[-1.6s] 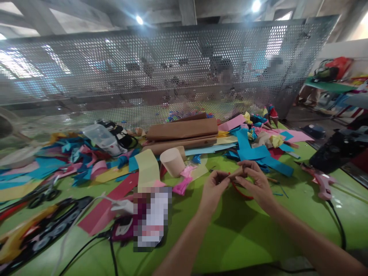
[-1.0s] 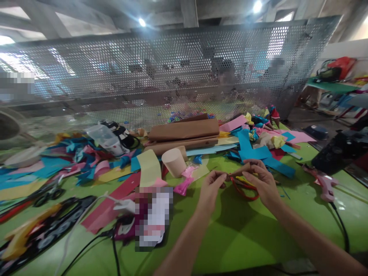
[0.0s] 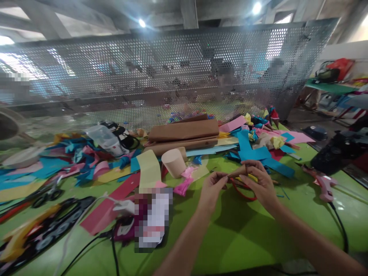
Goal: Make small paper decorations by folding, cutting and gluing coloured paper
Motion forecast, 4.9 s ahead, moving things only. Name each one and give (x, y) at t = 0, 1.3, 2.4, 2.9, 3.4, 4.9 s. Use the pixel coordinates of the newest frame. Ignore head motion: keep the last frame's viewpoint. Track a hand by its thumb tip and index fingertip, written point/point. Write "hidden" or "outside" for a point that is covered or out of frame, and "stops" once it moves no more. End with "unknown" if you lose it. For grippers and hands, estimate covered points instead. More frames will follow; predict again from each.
brown paper cone: (237, 172) (238, 171) (239, 172) (235, 172) (238, 170) (219, 172)
left hand: (229, 177)/(228, 177) (230, 177)/(228, 174) (234, 179)/(232, 175) (231, 177)/(229, 175) (233, 182)/(232, 169) (233, 178)/(226, 165)
right hand: (241, 175)/(240, 174) (240, 175)/(237, 173) (237, 176)/(234, 175) (240, 175)/(239, 173) (240, 176)/(239, 177) (233, 180)/(233, 179)

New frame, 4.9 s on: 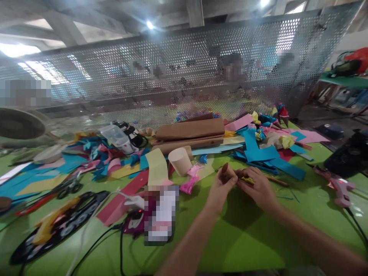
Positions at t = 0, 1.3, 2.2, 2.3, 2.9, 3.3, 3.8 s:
brown paper cone: (225, 172) (235, 173) (238, 164) (243, 160) (246, 156) (245, 157) (242, 160)
left hand: (238, 177)/(231, 164) (238, 180)/(239, 171) (235, 176)/(227, 164) (226, 171)/(223, 169) (226, 171)/(230, 182) (222, 171)/(219, 170) (228, 171)/(231, 172)
right hand: (238, 180)/(238, 179) (241, 177)/(240, 177) (245, 164)/(245, 165) (250, 159)/(249, 160) (252, 157)/(253, 155) (250, 157)/(251, 156) (249, 162)/(250, 161)

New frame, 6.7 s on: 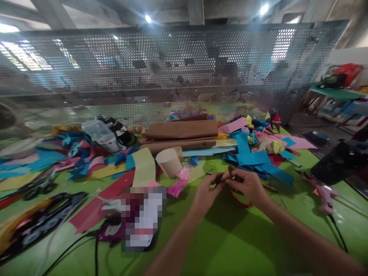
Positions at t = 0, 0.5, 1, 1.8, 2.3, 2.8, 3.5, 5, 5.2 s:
brown paper cone: (226, 175) (224, 172) (208, 165) (197, 172) hidden hidden hidden hidden hidden
blue paper rectangle: (243, 143) (243, 143) (243, 143) (243, 143) (244, 145) (240, 140) (215, 173) (220, 180) (216, 180)
left hand: (224, 183)/(225, 175) (224, 183)/(223, 177) (211, 173)/(209, 169) (200, 173)/(195, 168) (206, 175)/(204, 170) (211, 175)/(207, 162) (215, 175)/(219, 172) (214, 174)/(218, 174) (213, 174)/(214, 172)
right hand: (227, 180)/(226, 180) (229, 178)/(228, 169) (233, 172)/(232, 164) (260, 154)/(261, 148) (255, 142)/(256, 140) (241, 135)/(241, 127) (221, 164)/(227, 165) (223, 169)/(231, 170) (220, 170)/(231, 177)

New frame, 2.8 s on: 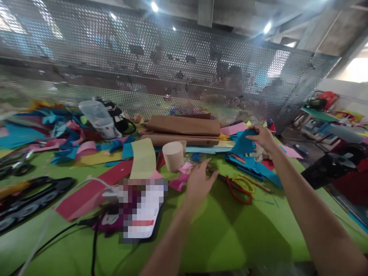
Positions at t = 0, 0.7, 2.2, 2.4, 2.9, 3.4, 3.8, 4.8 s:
blue paper rectangle: (244, 143) (222, 170) (224, 177) (220, 177) (206, 169) (209, 171) (208, 173) hidden
long blue paper strip: (270, 176) (270, 176) (270, 176) (270, 176) (270, 176) (270, 176) (270, 176) (294, 174)
small blue paper piece: (259, 161) (259, 161) (259, 161) (259, 161) (259, 161) (258, 153) (290, 154) hidden
left hand: (216, 171)/(212, 159) (224, 171)/(224, 169) (220, 171)/(222, 172) (219, 171)/(218, 170) (211, 165)/(209, 166) stops
right hand: (245, 138)/(245, 131) (230, 161)/(234, 163) (230, 166)/(236, 168) (228, 167)/(236, 174) (254, 152)/(254, 150) (267, 147)/(267, 145) (289, 147)/(286, 144) (286, 165)/(287, 165)

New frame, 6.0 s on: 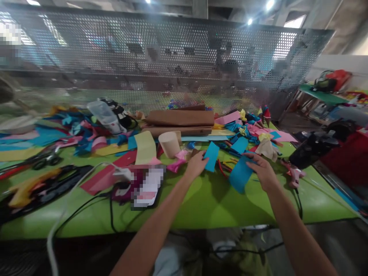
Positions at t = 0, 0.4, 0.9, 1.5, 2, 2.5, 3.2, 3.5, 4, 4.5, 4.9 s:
blue paper rectangle: (212, 156) (208, 160) (205, 160) (205, 160) (205, 160) (206, 161) (200, 194) (199, 195) (200, 193) stops
long blue paper strip: (241, 173) (231, 171) (213, 191) (213, 194) (211, 195) (245, 155) (250, 165) stops
left hand: (208, 158)/(209, 153) (208, 170)/(207, 157) (213, 202)/(219, 196) (213, 208)/(217, 205) (213, 207)/(216, 202) (204, 173)/(205, 164) (201, 214)/(203, 198) (204, 213)/(208, 204) (205, 201)/(204, 206) (202, 201)/(202, 205) (202, 203)/(202, 207)
right hand: (246, 161)/(243, 155) (242, 174)/(240, 162) (231, 214)/(222, 194) (234, 202)/(226, 200) (233, 200)/(229, 201) (262, 157)/(263, 158) (218, 209)/(212, 205) (219, 207)/(215, 204) (221, 201)/(220, 202) (221, 200)/(222, 199) (221, 201)/(221, 202)

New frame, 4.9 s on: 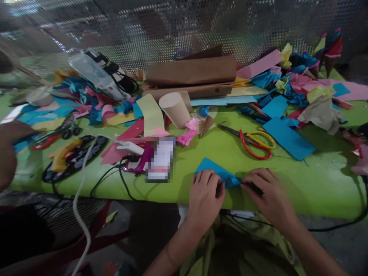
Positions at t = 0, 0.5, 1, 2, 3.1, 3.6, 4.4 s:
left hand: (219, 182)/(219, 187) (229, 181)/(225, 184) (228, 181)/(224, 185) (226, 179)/(224, 184) (223, 180)/(223, 185) (225, 180)/(225, 180) (224, 184)/(231, 174)
right hand: (244, 184)/(243, 184) (243, 184)/(245, 183) (253, 199)/(243, 189) stops

